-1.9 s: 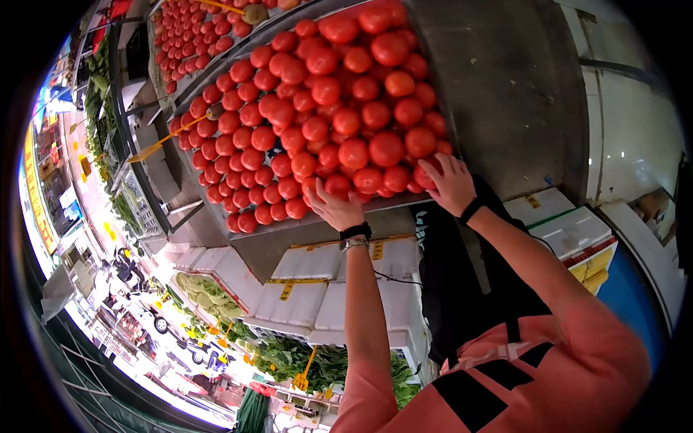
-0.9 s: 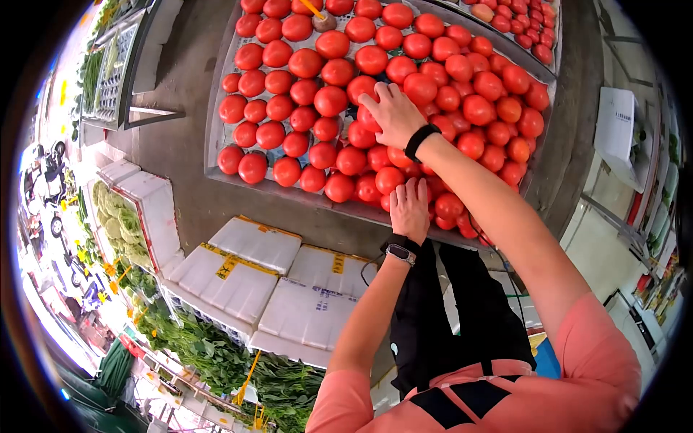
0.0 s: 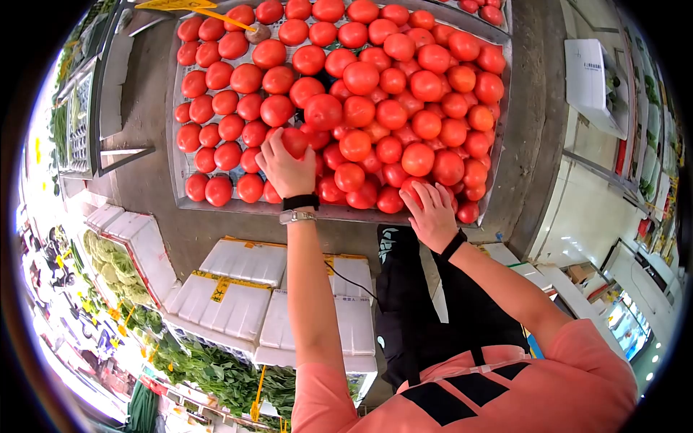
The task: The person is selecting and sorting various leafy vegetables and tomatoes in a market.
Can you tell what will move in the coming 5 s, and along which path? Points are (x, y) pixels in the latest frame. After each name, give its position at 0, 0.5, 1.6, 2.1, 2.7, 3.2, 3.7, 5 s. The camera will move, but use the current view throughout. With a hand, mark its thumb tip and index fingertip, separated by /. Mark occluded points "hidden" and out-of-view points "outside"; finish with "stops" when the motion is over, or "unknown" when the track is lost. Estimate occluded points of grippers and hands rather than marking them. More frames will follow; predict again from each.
orange-red tomato: (349, 176) (349, 176) (338, 181) (314, 160) (312, 215) (337, 179) (341, 180) (309, 165)
red tomato: (414, 192) (415, 190) (384, 184) (376, 186) (348, 181) stops
large orange-red tomato: (418, 159) (418, 159) (418, 159) (418, 159) (418, 159) (419, 160) (446, 189) (323, 76)
left hand: (310, 146)/(283, 128) (303, 149)/(280, 130) (352, 188)/(321, 173) (320, 165)/(299, 157) (285, 221)/(314, 186) (348, 190)/(328, 170) (354, 192)/(335, 169) (381, 201)/(374, 173)
right hand: (413, 216)/(406, 191) (419, 199)/(410, 180) (390, 200)/(379, 173) (389, 198)/(376, 168) (415, 176)/(415, 142) (416, 177)/(424, 145) (479, 190)/(444, 165) (340, 84)/(303, 73)

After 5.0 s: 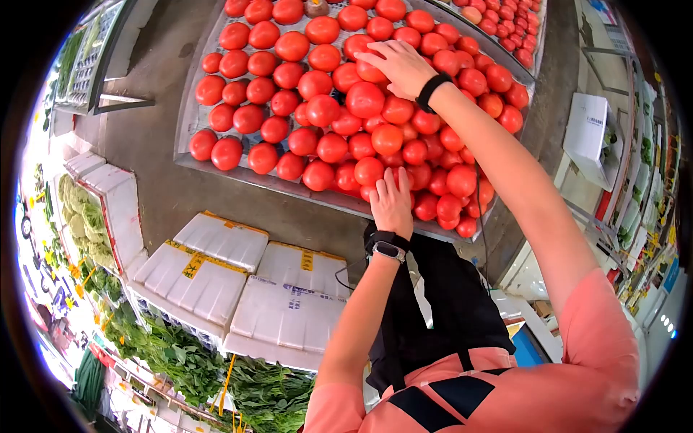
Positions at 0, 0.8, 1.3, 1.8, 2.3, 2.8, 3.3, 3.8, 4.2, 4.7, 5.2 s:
red tomato: (369, 171) (369, 171) (369, 171) (369, 171) (369, 171) (369, 171) (369, 171) (341, 169) hidden hidden hidden
large red tomato: (462, 180) (444, 181) (452, 177) (468, 172) (435, 170) (442, 170) stops
red tomato: hidden (434, 192) (436, 197) (433, 198) (422, 210) (401, 211) (424, 204) hidden hidden hidden hidden
left hand: (399, 197)/(400, 168) (434, 206)/(430, 176) (434, 212)/(435, 185) (435, 213)/(427, 187) (427, 222)/(408, 201) (408, 224)/(390, 205) (433, 210)/(420, 186) (392, 182)/(374, 159) (413, 188)/(407, 161) (393, 157)/(386, 126) (379, 187)/(380, 155)
right hand: (390, 78)/(363, 56) (458, 196)/(468, 165) (465, 193)/(481, 166) (480, 186)/(489, 160) (444, 185)/(437, 162) (492, 185)/(499, 163) (492, 219)/(501, 197) (501, 232)/(511, 213) (496, 232)/(505, 213) (492, 237)/(502, 218) (486, 238)/(496, 218)

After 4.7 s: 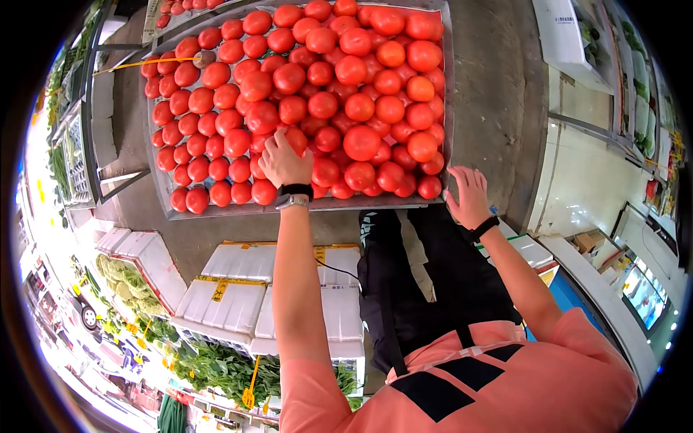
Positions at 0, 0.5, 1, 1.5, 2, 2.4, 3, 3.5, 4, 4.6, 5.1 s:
large red tomato: (261, 117) (261, 117) (263, 115) (273, 137) (293, 142) (293, 142) (293, 142) hidden hidden hidden hidden
left hand: (304, 154)/(281, 132) (303, 185)/(288, 159) (273, 131)/(247, 107) (282, 149)/(254, 126) (265, 146)/(236, 136) (250, 143)/(222, 139) (265, 143)/(241, 128) (371, 241)/(362, 237) (569, 233)/(566, 221) (526, 187)/(514, 184) (558, 65)/(545, 60)

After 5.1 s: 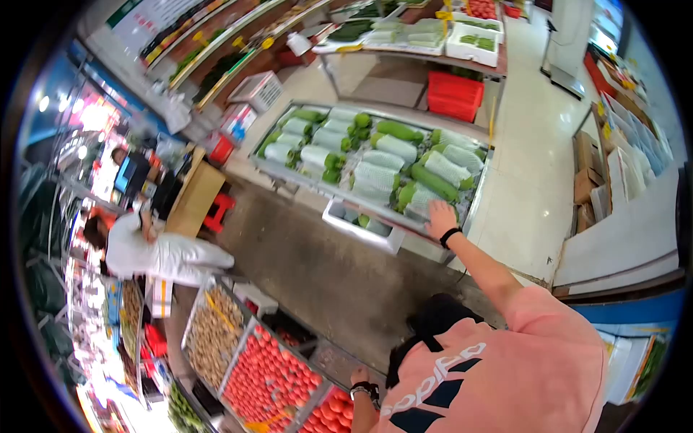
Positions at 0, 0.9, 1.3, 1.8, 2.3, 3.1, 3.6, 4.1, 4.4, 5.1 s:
left hand: (367, 367)/(364, 367) (353, 260)/(350, 259) (343, 274)/(341, 273) (339, 305)/(339, 307) (367, 337)/(371, 340) (353, 360)/(357, 361) (324, 373)/(327, 375) (327, 349)/(340, 353) (314, 332)/(325, 352) (292, 353)/(284, 364)
right hand: (428, 223)/(432, 202) (424, 213)/(429, 191) (426, 215)/(429, 192) (458, 165)/(464, 146) (455, 164)/(464, 145) (431, 157)/(436, 138) (308, 272)/(303, 265) (301, 304)/(301, 283) (274, 281)/(276, 273) (246, 319)/(242, 320)

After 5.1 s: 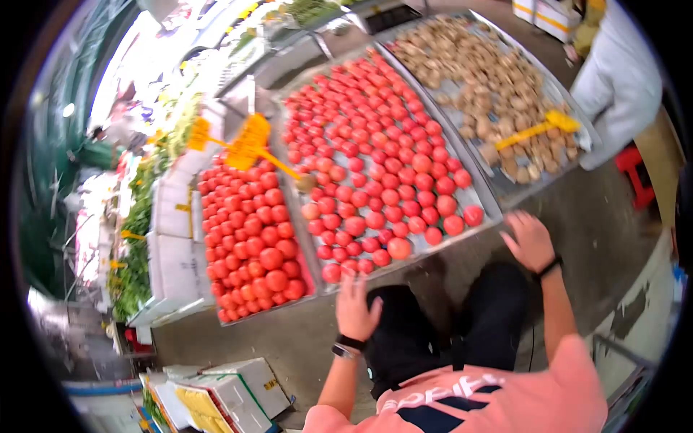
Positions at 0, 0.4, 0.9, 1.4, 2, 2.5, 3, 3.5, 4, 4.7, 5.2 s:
small pinkish-red tomato: (446, 205) (446, 205) (446, 205) (446, 205) (446, 205) (449, 201) (453, 173) (451, 169) (449, 175) stops
small pinkish-red tomato: (454, 225) (454, 225) (454, 225) (454, 225) (454, 225) (454, 225) (454, 225) (454, 225) (450, 228) (459, 202) (453, 209)
left hand: (380, 302)/(364, 275) (366, 276)/(355, 262) (363, 278)/(347, 264) (364, 279)/(346, 265) stops
right hand: (505, 238)/(509, 223) (458, 225)/(462, 213) (471, 222)/(473, 205) (476, 220)/(470, 202) (449, 208)/(436, 202) (457, 210)/(445, 194) (455, 185)/(449, 165) (457, 182)/(446, 158) (453, 235)/(450, 217) (462, 207)/(465, 185) (463, 212)/(456, 198)

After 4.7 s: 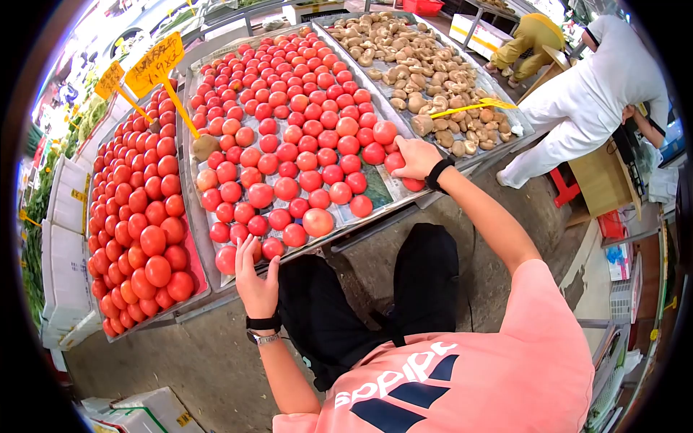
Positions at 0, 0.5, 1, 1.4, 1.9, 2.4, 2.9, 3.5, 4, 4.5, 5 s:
small pinkish-red tomato: (384, 132) (384, 132) (382, 131) (381, 144) (393, 146) stops
small pinkish-red tomato: (395, 163) (389, 169) (390, 169) (390, 169) (384, 190) (385, 196) hidden hidden hidden hidden hidden
right hand: (397, 172)/(400, 147) (398, 176)/(391, 159) (381, 145)/(387, 124) (386, 138)/(368, 144) (394, 200)/(379, 180) (367, 187)/(349, 178) (374, 188)/(359, 175) (348, 204)/(346, 184) (360, 209)/(356, 183) (368, 210)/(367, 190) (353, 206)/(341, 191)

